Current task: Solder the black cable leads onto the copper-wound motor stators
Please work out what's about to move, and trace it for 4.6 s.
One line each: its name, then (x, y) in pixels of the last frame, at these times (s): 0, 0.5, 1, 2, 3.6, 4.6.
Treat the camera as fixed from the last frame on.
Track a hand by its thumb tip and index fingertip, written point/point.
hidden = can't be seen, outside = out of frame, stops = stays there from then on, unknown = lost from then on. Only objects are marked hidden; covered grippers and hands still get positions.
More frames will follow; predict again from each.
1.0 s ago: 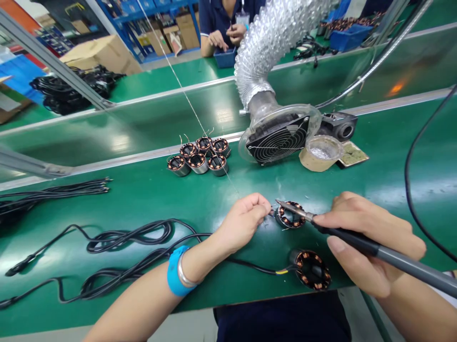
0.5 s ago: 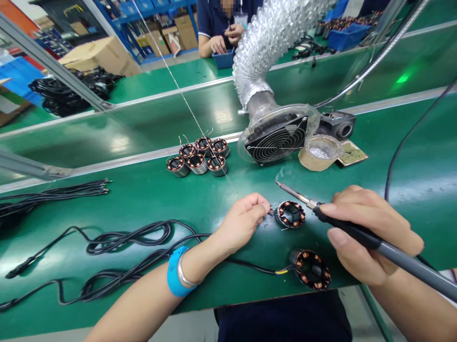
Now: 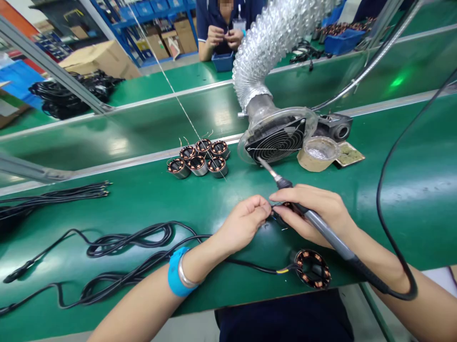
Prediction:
soldering iron: (318, 221) (323, 220) (325, 224) (389, 233) (384, 237) (324, 239)
black power cable: (122, 279) (124, 278) (128, 278) (127, 280) (134, 278) (132, 281)
left hand: (275, 204)/(266, 215) (275, 205)/(266, 216) (272, 204)/(269, 217) (268, 207)/(270, 218) (271, 207)/(271, 221) (287, 209)/(277, 222)
right hand: (280, 205)/(273, 203) (285, 211)/(280, 198) (292, 207)/(285, 200) (347, 227)/(333, 214) (341, 220)/(350, 194) (293, 217)/(289, 209)

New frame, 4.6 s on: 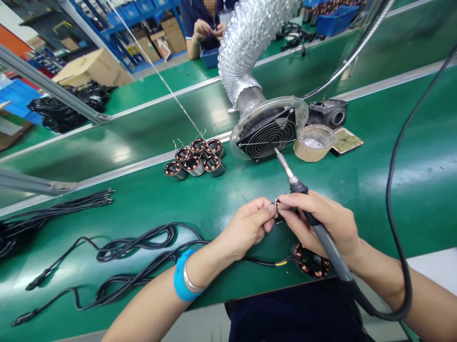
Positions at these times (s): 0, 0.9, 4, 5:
soldering iron: (319, 230) (318, 223) hidden (388, 272)
black power cable: (133, 283) (134, 280) (120, 298) (124, 290)

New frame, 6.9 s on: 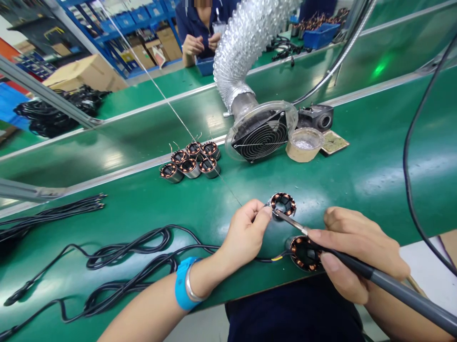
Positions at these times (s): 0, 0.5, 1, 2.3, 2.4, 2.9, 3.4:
soldering iron: (370, 273) (381, 271) (385, 269) (322, 212) (307, 217) (314, 218) (315, 220)
black power cable: (124, 289) (125, 288) (124, 290) (121, 294) (121, 291) (135, 274) (137, 271)
right hand: (324, 250)/(310, 236) (330, 246)/(318, 229) (333, 242)/(322, 227) (289, 208)/(289, 199) (284, 208)/(277, 205) stops

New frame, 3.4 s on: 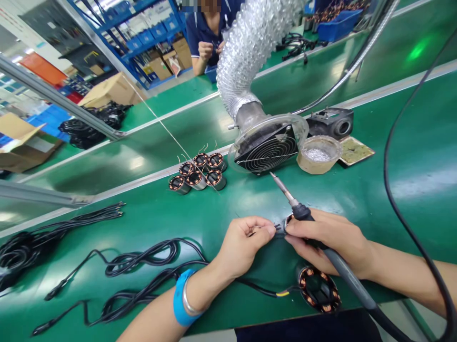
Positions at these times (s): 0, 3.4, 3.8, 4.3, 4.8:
soldering iron: (330, 253) (178, 127) (206, 137) (267, 158) (395, 204)
bundle of black cables: (30, 244) (58, 228) (66, 255) (107, 289) (91, 286)
solder wire strand: (176, 140) hidden (107, 208) (160, 220) (170, 199)
clear plastic tie: hidden (16, 240) (12, 264) (10, 316) (24, 292)
left hand: (279, 226)/(274, 234) (106, 214)/(102, 207) (113, 246)/(113, 243) (156, 275)/(164, 247) (160, 248)/(170, 231)
right hand: (295, 235)/(287, 232) (157, 134)/(174, 125) unknown

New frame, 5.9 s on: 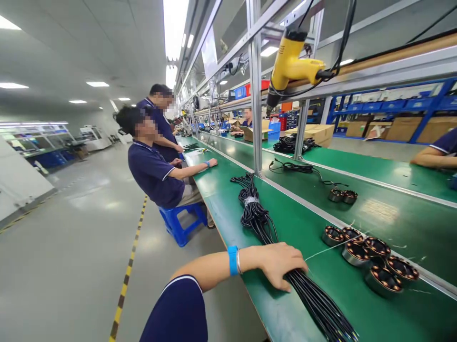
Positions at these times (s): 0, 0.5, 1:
bundle of black cables: (268, 237) (262, 240) (257, 224)
left hand: (292, 289)/(309, 276) (252, 314)/(283, 284) (269, 254)/(259, 257)

